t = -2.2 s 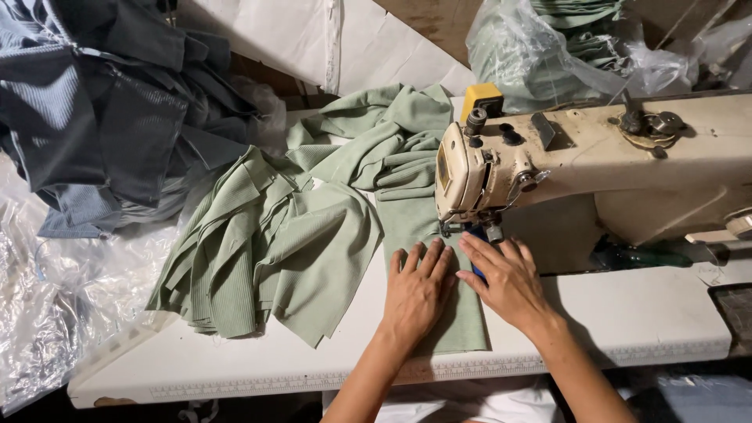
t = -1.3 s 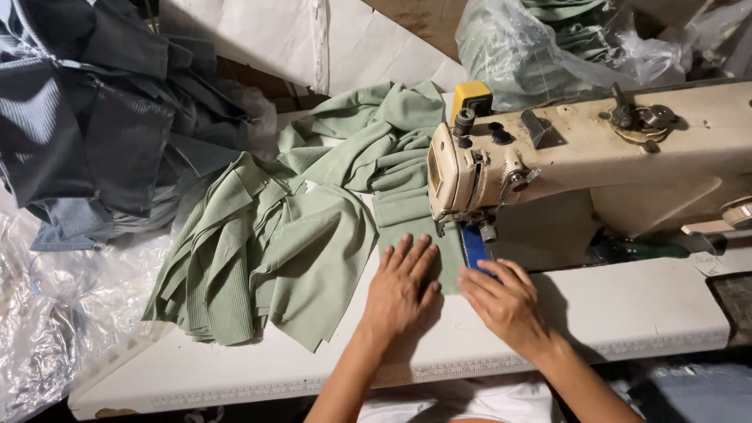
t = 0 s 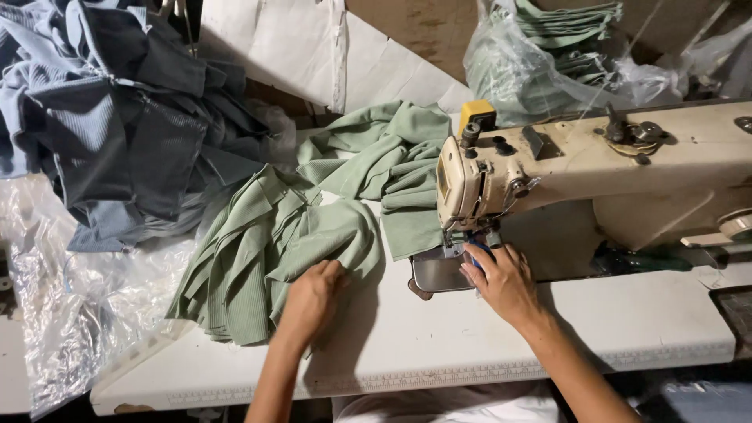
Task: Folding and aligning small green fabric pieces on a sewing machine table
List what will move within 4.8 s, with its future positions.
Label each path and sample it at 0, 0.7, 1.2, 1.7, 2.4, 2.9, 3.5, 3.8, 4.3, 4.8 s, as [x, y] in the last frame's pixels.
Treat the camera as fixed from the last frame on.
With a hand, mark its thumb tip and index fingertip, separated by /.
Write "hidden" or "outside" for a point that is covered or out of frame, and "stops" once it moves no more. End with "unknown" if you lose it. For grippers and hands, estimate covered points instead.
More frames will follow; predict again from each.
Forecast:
green ribbed fabric piece: [329, 249] [451, 314] [441, 315] [453, 317] [451, 336] [449, 308] [462, 325] [464, 329] [457, 325] [457, 328]
left hand: [344, 280]/[336, 282] [448, 362]/[450, 358] [433, 346]/[431, 336] [421, 317]/[428, 305] [418, 402]/[413, 394] [423, 290]/[398, 263] [439, 324]/[421, 297] [428, 318]/[429, 294] [426, 304]/[416, 300] [449, 319]/[439, 317]
right hand: [466, 266]/[467, 249] [496, 302]/[491, 295] [453, 327]/[461, 321] unknown

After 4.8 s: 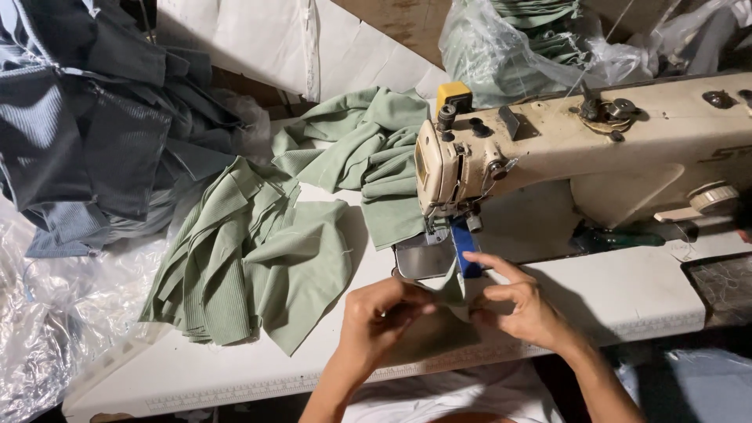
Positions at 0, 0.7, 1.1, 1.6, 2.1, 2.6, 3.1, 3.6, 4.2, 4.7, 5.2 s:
green ribbed fabric piece: [441, 317] [444, 314] [445, 331] [429, 309] [425, 319] [434, 301] [429, 295] [429, 292] [429, 279] [415, 245] [394, 217]
left hand: [432, 308]/[422, 307] [396, 308]/[386, 309] [390, 321]/[374, 310] [385, 327]/[379, 329] [399, 363]/[398, 359] [444, 292]/[442, 260] [436, 290]/[438, 250] [436, 287]/[437, 249] [441, 293]/[438, 258] [432, 267]/[426, 230] [411, 228]/[405, 206]
right hand: [488, 314]/[485, 319] [501, 300]/[505, 298] [484, 283]/[486, 263] [422, 246]/[417, 231] [452, 321]/[447, 288] [453, 289]/[446, 257] [444, 278]/[443, 252] [444, 275]/[444, 246] [454, 285]/[448, 265] [454, 279]/[447, 259] [455, 245]/[460, 233]

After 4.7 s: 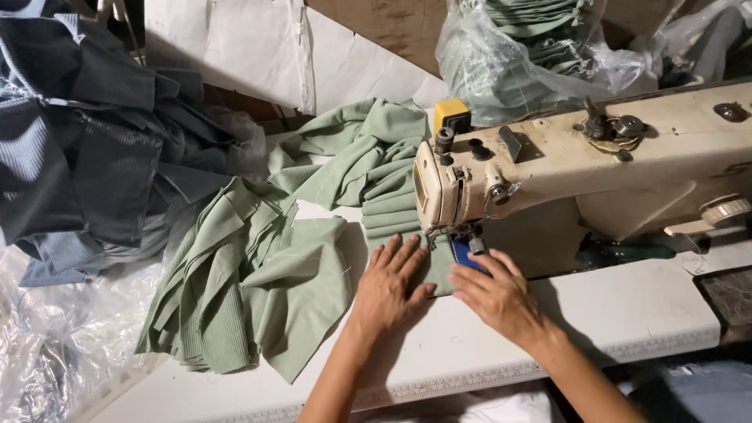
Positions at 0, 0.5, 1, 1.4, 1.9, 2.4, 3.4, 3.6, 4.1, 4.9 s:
green ribbed fabric piece: [414, 261] [392, 231] stops
green ribbed fabric piece: [297, 290] [297, 290] [324, 320] [350, 320] [323, 321] [254, 270] [247, 233] [241, 228] [240, 223] [488, 374]
left hand: [432, 284]/[424, 245] [409, 243]/[403, 219] [366, 348]/[367, 330] [347, 319]/[325, 310] [287, 288]/[284, 280] [199, 253]/[191, 251] [225, 223]/[227, 225] [207, 212]/[207, 214] [222, 195]/[208, 192] [449, 375]/[461, 308]
right hand: [455, 294]/[448, 274] [455, 259]/[460, 245] [453, 267]/[454, 257] [393, 297]/[391, 273] [335, 283]/[336, 287] [454, 322]/[463, 319] [485, 317]/[499, 328] [486, 317]/[499, 329] [480, 318]/[476, 320] [487, 333]/[473, 314]

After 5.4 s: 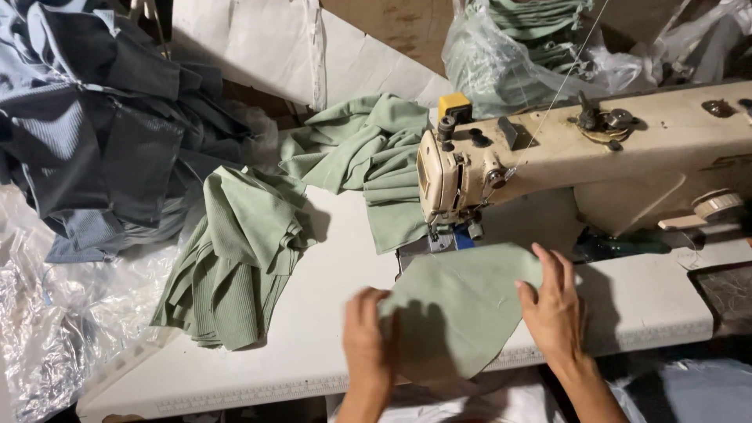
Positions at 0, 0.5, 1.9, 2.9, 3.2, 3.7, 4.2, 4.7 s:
green ribbed fabric piece: [458, 308] [452, 310] [466, 310] [457, 313] [451, 313] [452, 313] [444, 313] [429, 301]
left hand: [391, 312]/[384, 293] [436, 369]/[423, 327] [439, 311]/[441, 293] [423, 305]/[412, 286] [413, 285]/[409, 275] [416, 283]/[407, 271] [473, 311]/[472, 282] [458, 294]/[450, 262]
right hand: [517, 285]/[531, 252] [565, 282]/[559, 285] [461, 357]/[448, 331] [481, 314]/[471, 291] [490, 335]/[493, 307] [494, 336]/[491, 312] [490, 323]/[487, 304] [462, 274]/[449, 247]

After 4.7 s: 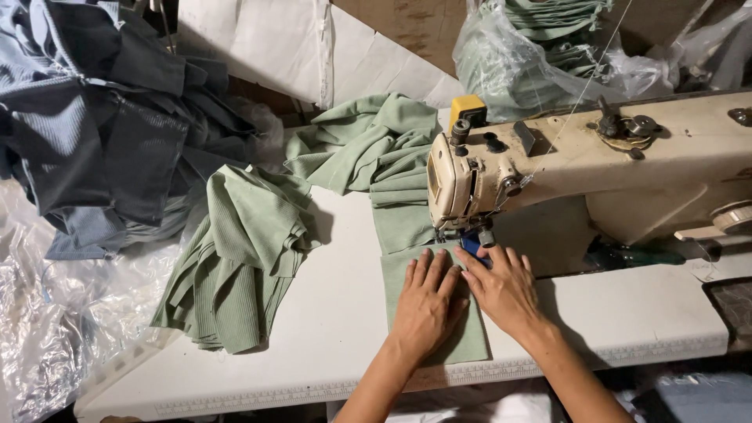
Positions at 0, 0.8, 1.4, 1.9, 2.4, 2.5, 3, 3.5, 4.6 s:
green ribbed fabric piece: [435, 303] [436, 289] [425, 260] [406, 216] [404, 229] stops
green ribbed fabric piece: [255, 219] [255, 219] [255, 219] [255, 219] [257, 216] [257, 217] [361, 279] [389, 296] [429, 316]
green ribbed fabric piece: hidden hidden hidden hidden hidden hidden [329, 285] [344, 284] [250, 283]
left hand: [465, 297]/[457, 264] [465, 288]/[450, 248] [448, 290]/[437, 252] [430, 228]/[421, 202] [264, 234]/[257, 233] [267, 230]/[255, 231] [441, 351]/[428, 331] [353, 329]/[355, 307] [418, 333]/[404, 308]
right hand: [468, 276]/[457, 248] [464, 259]/[460, 241] [469, 298]/[459, 286] [454, 252]/[456, 237] [455, 256]/[456, 238] [456, 257]/[457, 238] [468, 258]/[465, 244] [440, 291]/[443, 292] [473, 318]/[469, 302]

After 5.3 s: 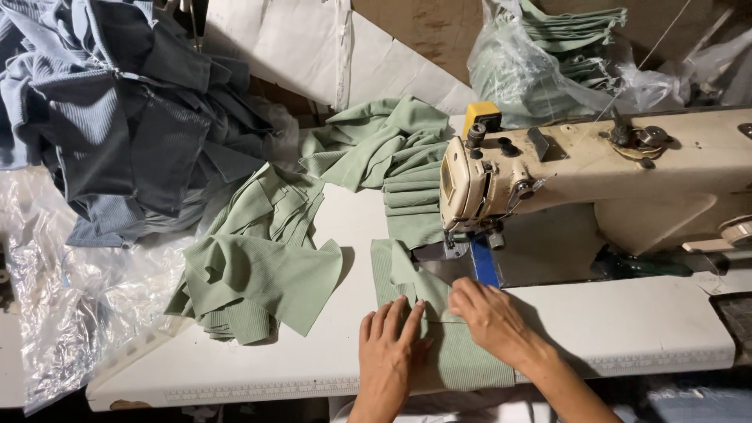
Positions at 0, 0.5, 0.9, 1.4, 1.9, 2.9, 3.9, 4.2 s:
green ribbed fabric piece: [435, 317] [434, 319] [431, 319] [429, 323] [428, 322] [447, 324] [501, 333] [510, 325]
left hand: [427, 336]/[422, 302] [415, 330]/[408, 307] [424, 316]/[408, 288] [396, 307]/[395, 304] [389, 313]/[392, 305] [417, 351]/[409, 349] [456, 294]/[446, 271] [459, 309]/[449, 286]

